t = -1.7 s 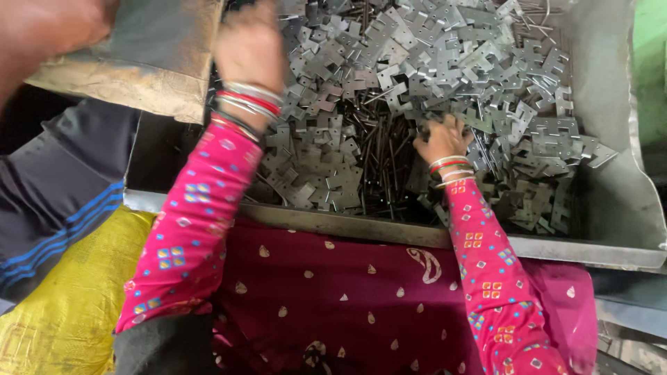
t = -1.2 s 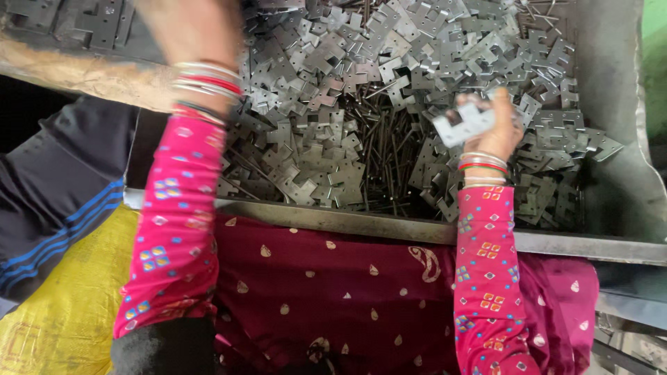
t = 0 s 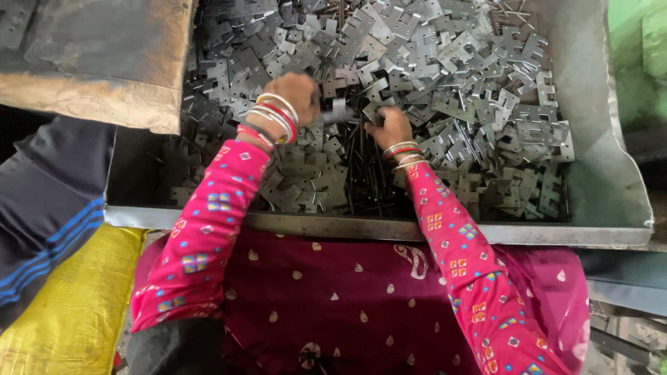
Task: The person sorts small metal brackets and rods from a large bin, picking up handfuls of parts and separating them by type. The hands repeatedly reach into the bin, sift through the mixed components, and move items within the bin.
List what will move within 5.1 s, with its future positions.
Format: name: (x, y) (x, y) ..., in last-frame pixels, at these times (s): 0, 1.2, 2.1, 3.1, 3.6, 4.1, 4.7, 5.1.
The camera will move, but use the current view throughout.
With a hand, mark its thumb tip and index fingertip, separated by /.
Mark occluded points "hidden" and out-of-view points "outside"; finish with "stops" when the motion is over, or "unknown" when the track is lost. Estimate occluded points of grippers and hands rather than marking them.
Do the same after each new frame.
notched steel hinge plate: (374, 112) (397, 118) hidden (85, 38) (85, 38) (85, 38) hidden hidden
notched steel hinge plate: (331, 112) (366, 110) (339, 55) (105, 33) (105, 33) (105, 33) hidden hidden
notched steel hinge plate: hidden hidden (426, 145) (468, 130) (346, 131) (418, 128) (371, 107) (275, 84)
notched steel hinge plate: hidden hidden hidden hidden hidden (340, 62) (377, 97) (282, 75)
left hand: (321, 114)/(307, 109) (377, 123)/(365, 99) (307, 88)/(313, 67) (311, 119)/(309, 113) (302, 126)/(289, 111) (334, 47)/(340, 46) (361, 119)/(361, 94) (169, 20)/(169, 19)
right hand: (366, 127)/(378, 115) (400, 107)/(385, 107) (424, 157)/(428, 138) (487, 110)/(476, 109) (351, 143)/(360, 136) (425, 103)/(407, 103) (419, 114)/(411, 113) (392, 161)/(401, 146)

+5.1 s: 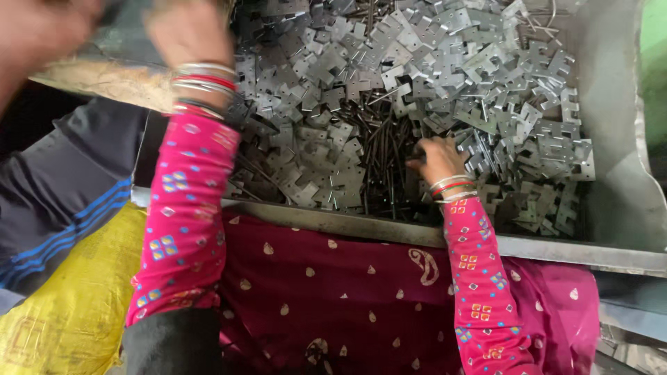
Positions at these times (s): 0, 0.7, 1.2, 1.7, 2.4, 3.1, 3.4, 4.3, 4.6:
notched steel hinge plate: (297, 81) (118, 26) hidden hidden hidden hidden hidden hidden hidden
notched steel hinge plate: (305, 73) (136, 22) hidden hidden hidden hidden hidden hidden hidden
notched steel hinge plate: hidden (479, 102) (399, 159) (404, 150) (441, 144) (215, 60) (104, 19) hidden hidden
notched steel hinge plate: hidden hidden hidden (366, 98) (384, 95) (196, 40) (127, 20) hidden hidden
notched steel hinge plate: hidden hidden hidden hidden hidden hidden (424, 155) (385, 147) (454, 119)
left hand: (200, 13)/(199, 12) (339, 133)/(336, 129) (348, 137)/(336, 116) (351, 88)/(353, 72) (380, 96)/(384, 94) (132, 2)/outside unknown
right hand: (408, 166)/(418, 151) (494, 121)/(501, 105) (397, 169)/(413, 160) (401, 165)/(415, 160) (442, 130)/(427, 126) (434, 165)/(442, 154) (431, 154)/(435, 149) (385, 161)/(393, 154) (432, 124)/(432, 123)

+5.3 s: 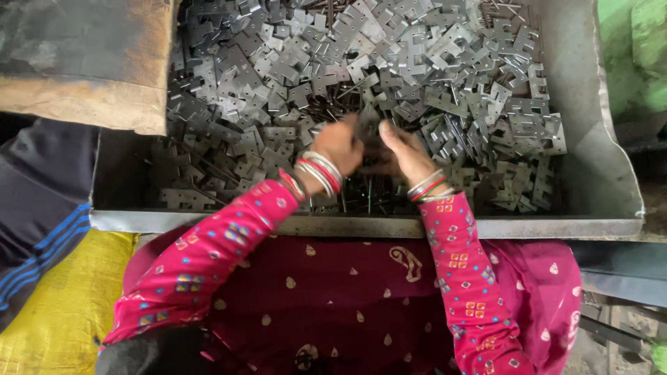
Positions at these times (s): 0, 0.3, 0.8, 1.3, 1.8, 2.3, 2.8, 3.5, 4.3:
notched steel hinge plate: (371, 127) (269, 98) (62, 38) hidden hidden hidden hidden hidden hidden
notched steel hinge plate: (364, 123) (278, 96) (86, 35) hidden hidden hidden hidden hidden hidden
notched steel hinge plate: hidden hidden (407, 157) (491, 129) (377, 150) (394, 128) (383, 135) (54, 52) (52, 39)
notched steel hinge plate: hidden hidden hidden hidden (343, 90) (350, 106) (378, 138) (250, 93) (79, 34)
notched steel hinge plate: hidden hidden hidden hidden hidden hidden hidden (407, 173) (408, 136)
left hand: (359, 143)/(352, 127) (210, 42)/(200, 29) (252, 52)/(235, 58) (338, 169)/(329, 159) (325, 102)/(334, 82) (346, 104)/(345, 100) (375, 159)/(367, 130) (114, 6)/(110, 6) (327, 137)/(320, 128)
right hand: (386, 132)/(371, 130) (405, 163)/(407, 149) (397, 164)/(397, 155) (524, 114)/(497, 107) (368, 159)/(376, 154) (380, 143)/(382, 136) (396, 123)/(368, 129) (406, 174)/(408, 165) (393, 151)/(394, 141)

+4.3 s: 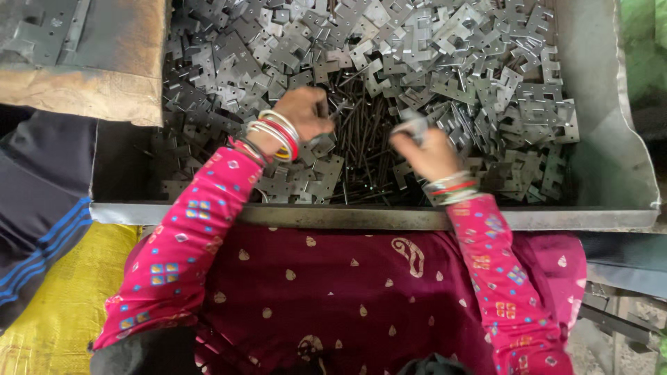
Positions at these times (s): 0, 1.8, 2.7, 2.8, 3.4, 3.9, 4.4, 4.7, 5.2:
notched steel hinge plate: (411, 127) (48, 34) (48, 34) (48, 34) hidden hidden hidden hidden hidden
notched steel hinge plate: hidden (435, 121) (360, 149) (353, 150) (390, 141) (247, 100) (35, 38) stops
notched steel hinge plate: hidden hidden (331, 113) (326, 105) (365, 117) (228, 79) (63, 34) stops
notched steel hinge plate: hidden hidden hidden hidden hidden hidden (410, 137) (484, 115) (366, 147)
right hand: (396, 143)/(396, 132) (431, 117)/(435, 117) (368, 153)/(367, 147) (364, 151)/(362, 147) (405, 117)/(386, 120) (409, 146)/(428, 142) (410, 142)/(417, 137) (528, 94)/(487, 101) (373, 154)/(374, 147)

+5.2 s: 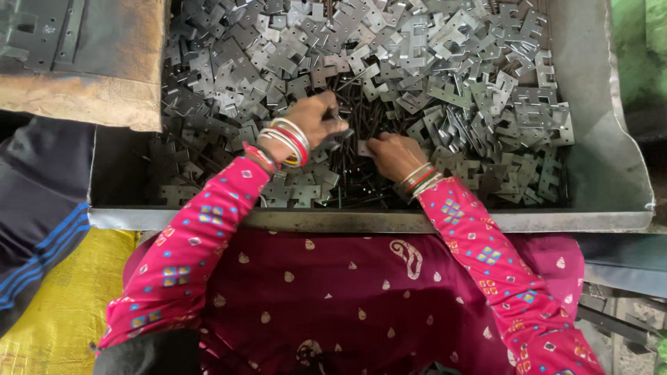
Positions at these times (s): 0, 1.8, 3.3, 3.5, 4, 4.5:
notched steel hinge plate: (366, 148) (42, 33) hidden hidden hidden hidden
notched steel hinge plate: hidden (455, 109) (424, 127) (365, 124) hidden hidden
notched steel hinge plate: hidden hidden (346, 85) (359, 127) hidden hidden
left hand: (345, 127)/(331, 112) outside (340, 104)/(346, 81) (359, 146)/(354, 120) (68, 16)/(66, 21) outside
right hand: (372, 155)/(373, 148) (469, 95)/(470, 88) (419, 114)/(404, 109) (377, 116)/(360, 112) (434, 146)/(451, 134) (445, 112)/(449, 109)

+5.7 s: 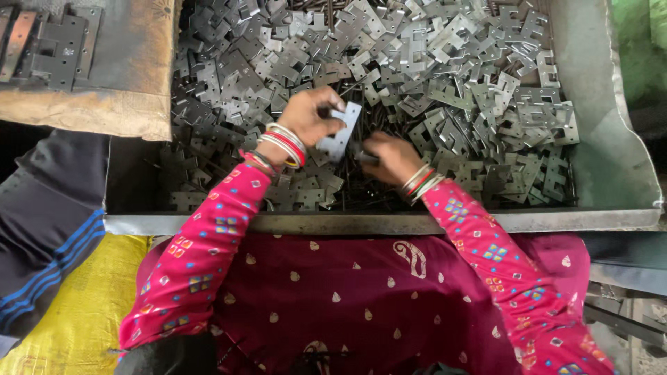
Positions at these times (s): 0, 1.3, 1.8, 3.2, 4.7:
notched steel hinge plate: (340, 130) hidden (55, 52) hidden hidden
notched steel hinge plate: hidden hidden (449, 104) (448, 124) (47, 46)
notched steel hinge plate: hidden hidden hidden (315, 80) (74, 43)
left hand: (341, 127)/(339, 111) (104, 41)/(85, 9) (305, 110)/(294, 109) (304, 90)/(310, 70) (318, 152)/(323, 138)
right hand: (367, 168)/(366, 152) (440, 134)/(463, 126) (482, 102)/(477, 86) (463, 94)/(452, 96) (468, 86)/(453, 89)

